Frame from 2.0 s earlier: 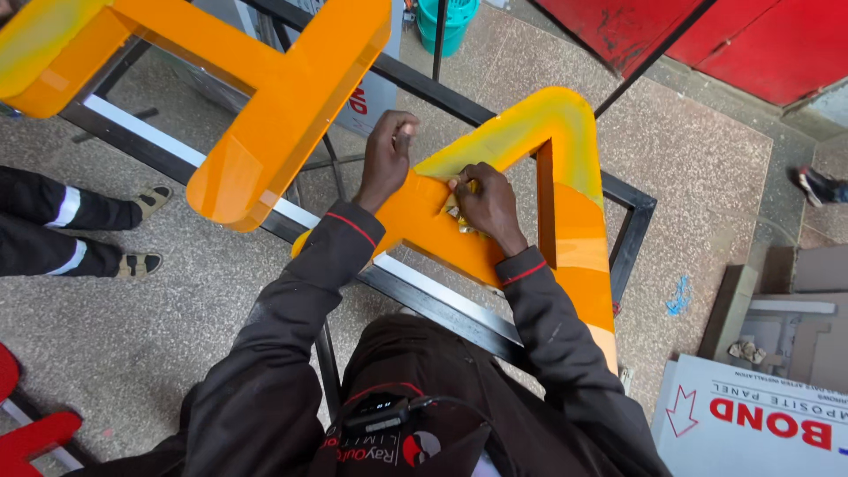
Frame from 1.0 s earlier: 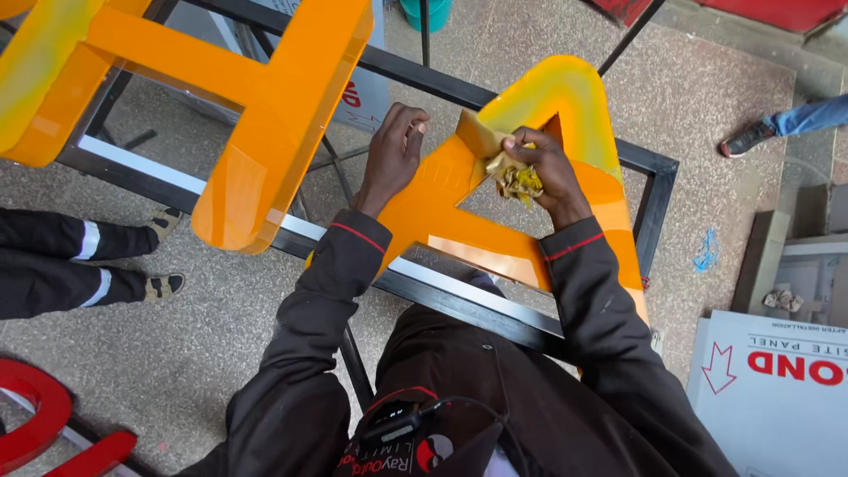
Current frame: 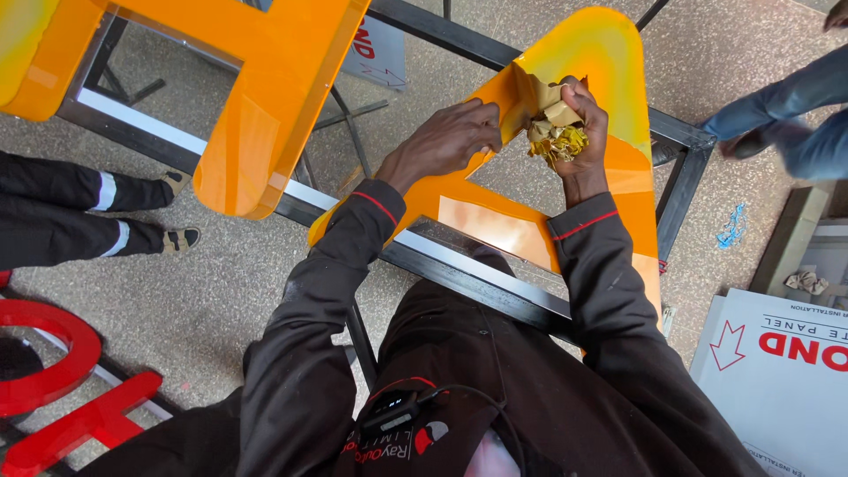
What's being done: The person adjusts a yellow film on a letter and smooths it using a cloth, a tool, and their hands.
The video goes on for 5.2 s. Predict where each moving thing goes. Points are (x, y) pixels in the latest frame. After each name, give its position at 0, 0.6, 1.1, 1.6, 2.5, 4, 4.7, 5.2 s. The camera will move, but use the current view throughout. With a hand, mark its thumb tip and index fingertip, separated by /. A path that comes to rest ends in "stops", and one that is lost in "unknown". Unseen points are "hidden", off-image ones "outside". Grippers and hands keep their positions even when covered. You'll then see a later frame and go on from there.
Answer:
crumpled wad of yellow film: (555, 130) (547, 138) (561, 112) (598, 97) (764, 56) (608, 81) (582, 84) (622, 64)
left hand: (487, 147)/(494, 159) (528, 100)/(538, 99) (519, 77)/(525, 38) (553, 57)/(561, 52) outside (535, 58)/(535, 62) (567, 46)/(582, 21) (582, 16)/outside
right hand: (564, 90)/(566, 104) (536, 136)/(521, 104) (549, 82)/(539, 95) (591, 65)/(581, 80) (805, 15)/outside (616, 28)/(617, 18) (570, 63)/(565, 31) (639, 14)/(633, 21)

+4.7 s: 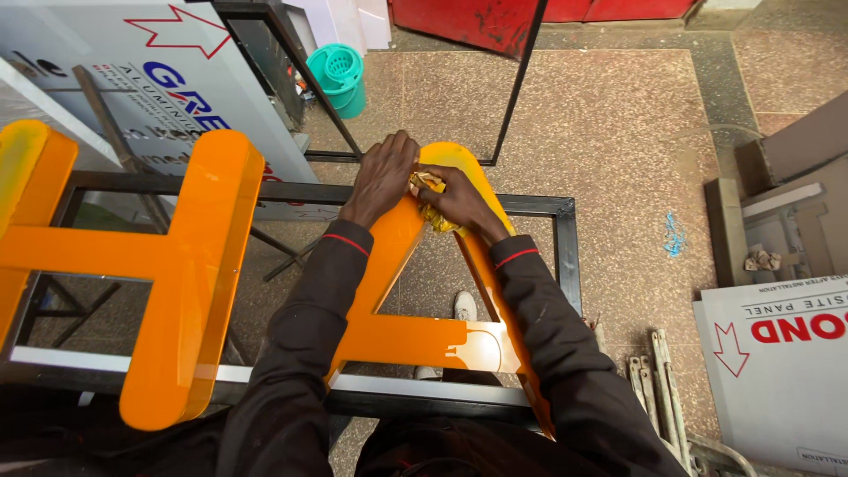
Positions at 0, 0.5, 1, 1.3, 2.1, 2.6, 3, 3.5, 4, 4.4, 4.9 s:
crumpled wad of yellow film: (435, 205) (456, 184) (476, 178) (500, 169) (487, 173) (484, 190) (509, 185) (592, 165) (509, 179) (481, 257) (443, 311)
left hand: (416, 178)/(416, 161) (413, 160)/(410, 143) (448, 173)/(453, 163) (440, 155)/(453, 152) (451, 160)/(464, 155) (460, 159)/(469, 157) (450, 160)/(448, 148) (467, 183)/(465, 171) (456, 183)/(477, 158) (484, 260)/(428, 215) (428, 302)/(426, 277)
right hand: (417, 194)/(404, 174) (448, 150)/(450, 153) (474, 151)/(466, 148) (494, 147)/(487, 125) (477, 160)/(477, 127) (468, 186)/(456, 156) (484, 184)/(482, 167) (583, 145)/(566, 114) (531, 145)/(511, 139) (475, 239)/(479, 230) (448, 363)/(458, 271)

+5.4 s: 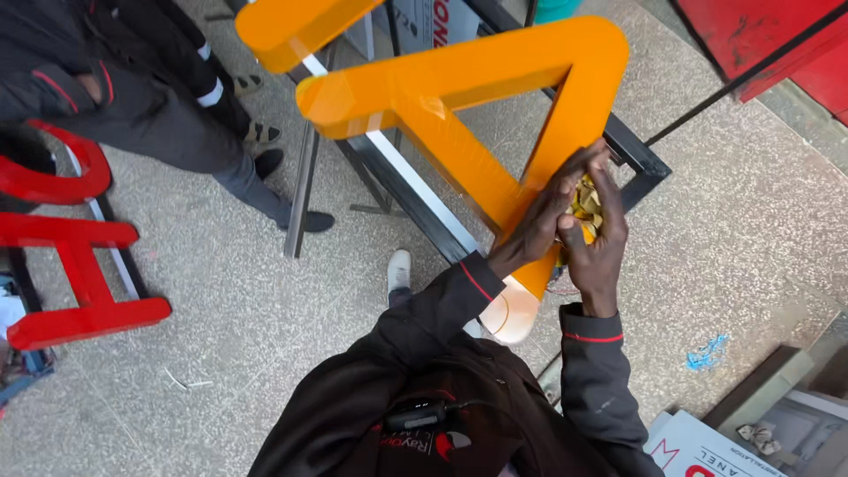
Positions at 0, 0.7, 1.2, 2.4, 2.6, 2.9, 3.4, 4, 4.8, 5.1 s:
crumpled wad of yellow film: (583, 212) (543, 218) (482, 180) (516, 226) (517, 232) (515, 234) (538, 214) (536, 210) (535, 212) (509, 203)
left hand: (583, 197)/(607, 157) (550, 202)/(551, 152) (506, 175)/(500, 158) (541, 233)/(545, 196) (525, 215)/(523, 168) (518, 210)/(528, 183) (518, 188)/(522, 173) (464, 103)/(470, 99) (469, 146)/(475, 155) (537, 213)/(533, 167)
right hand: (561, 225)/(596, 173) (563, 183)/(546, 200) (534, 175)/(511, 148) (567, 197)/(508, 175) (551, 200)/(503, 196) (534, 202)/(514, 220) (560, 180)/(543, 210) (561, 183)/(539, 205) (560, 180)/(541, 205) (543, 192)/(542, 174)

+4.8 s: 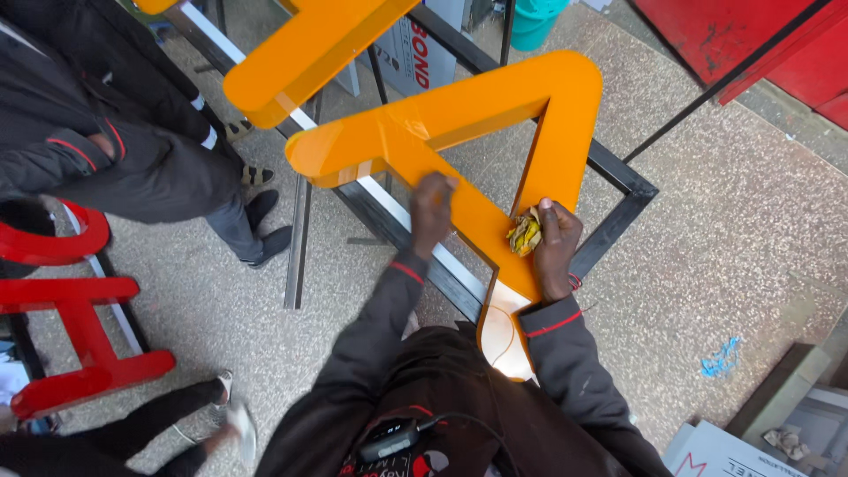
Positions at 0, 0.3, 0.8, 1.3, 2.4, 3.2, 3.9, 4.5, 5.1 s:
crumpled wad of yellow film: (525, 233) (498, 228) (546, 253) (494, 228) (517, 107) hidden hidden hidden hidden
left hand: (454, 174)/(461, 182) (526, 239)/(518, 192) (571, 275)/(573, 242) (497, 187)/(503, 174) (450, 88)/(443, 79) (443, 105)/(440, 102) (384, 105)/(389, 102) (377, 109)/(381, 109) (238, 133)/(245, 121)
right hand: (547, 201)/(530, 226) (530, 214)/(529, 195) (595, 208)/(538, 183) (512, 229)/(497, 195) (510, 96)/(507, 94) outside (405, 141)/(406, 130) (383, 144)/(383, 134) (252, 131)/(257, 127)

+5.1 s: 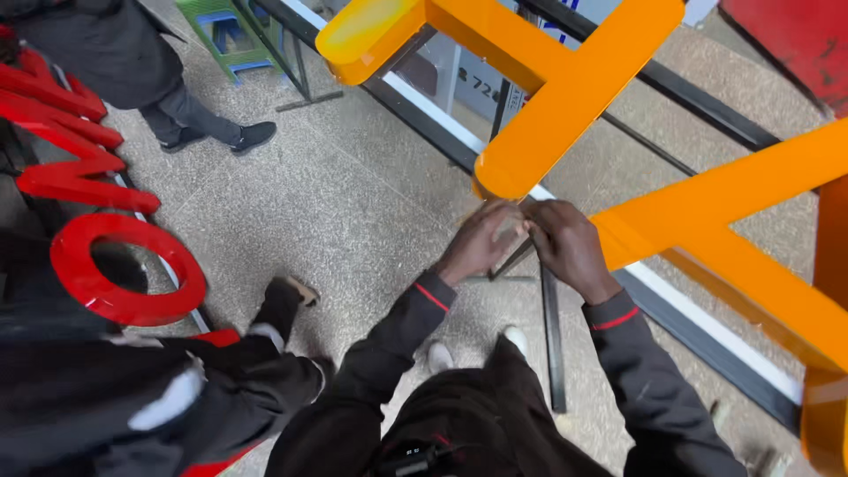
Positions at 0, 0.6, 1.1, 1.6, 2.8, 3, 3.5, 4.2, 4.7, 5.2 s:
long strip of yellow film: (364, 24) (364, 24) (364, 24) outside outside outside outside outside outside outside
left hand: (523, 233)/(527, 218) (377, 63)/(372, 45) (375, 55)/(369, 49) (380, 56)/(369, 44) (387, 7)/outside (383, 2)/outside outside outside outside outside
right hand: (530, 228)/(529, 221) (389, 52)/(386, 44) (383, 43)/(381, 46) (383, 33)/(380, 34) outside outside outside (441, 15)/(431, 7) (429, 8)/outside outside

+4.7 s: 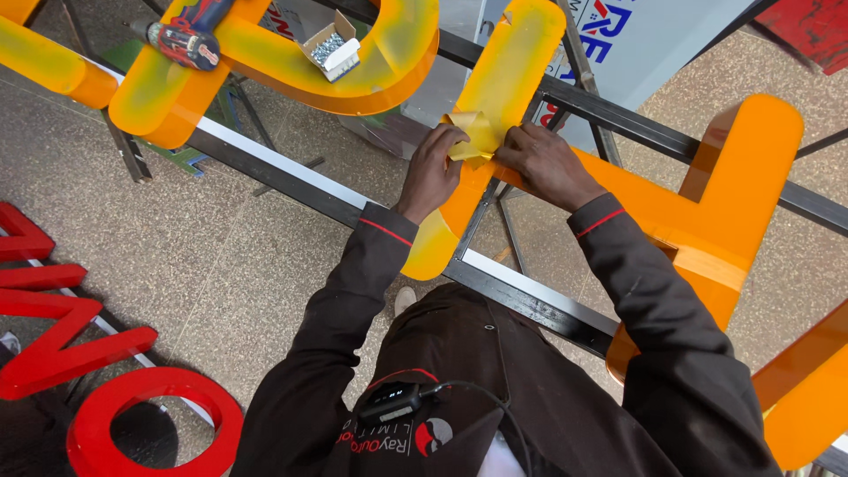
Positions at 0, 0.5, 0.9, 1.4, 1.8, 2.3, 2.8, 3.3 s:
long strip of yellow film: (504, 82) (503, 80) (505, 81) (507, 63) (503, 59) (499, 56) (499, 58) (507, 56)
left hand: (456, 160)/(470, 149) (454, 152)/(468, 141) (464, 156)/(472, 134) (503, 122)/(495, 111) (495, 110)/(498, 102) (493, 117)/(473, 40) (467, 116)/(471, 95) (494, 79)/(496, 71)
right hand: (501, 170)/(493, 163) (506, 169)/(501, 161) (496, 147)/(492, 143) (503, 121)/(503, 117) (497, 133)/(515, 85) (487, 114)/(475, 91) (523, 108)/(514, 99) (529, 115)/(517, 101)

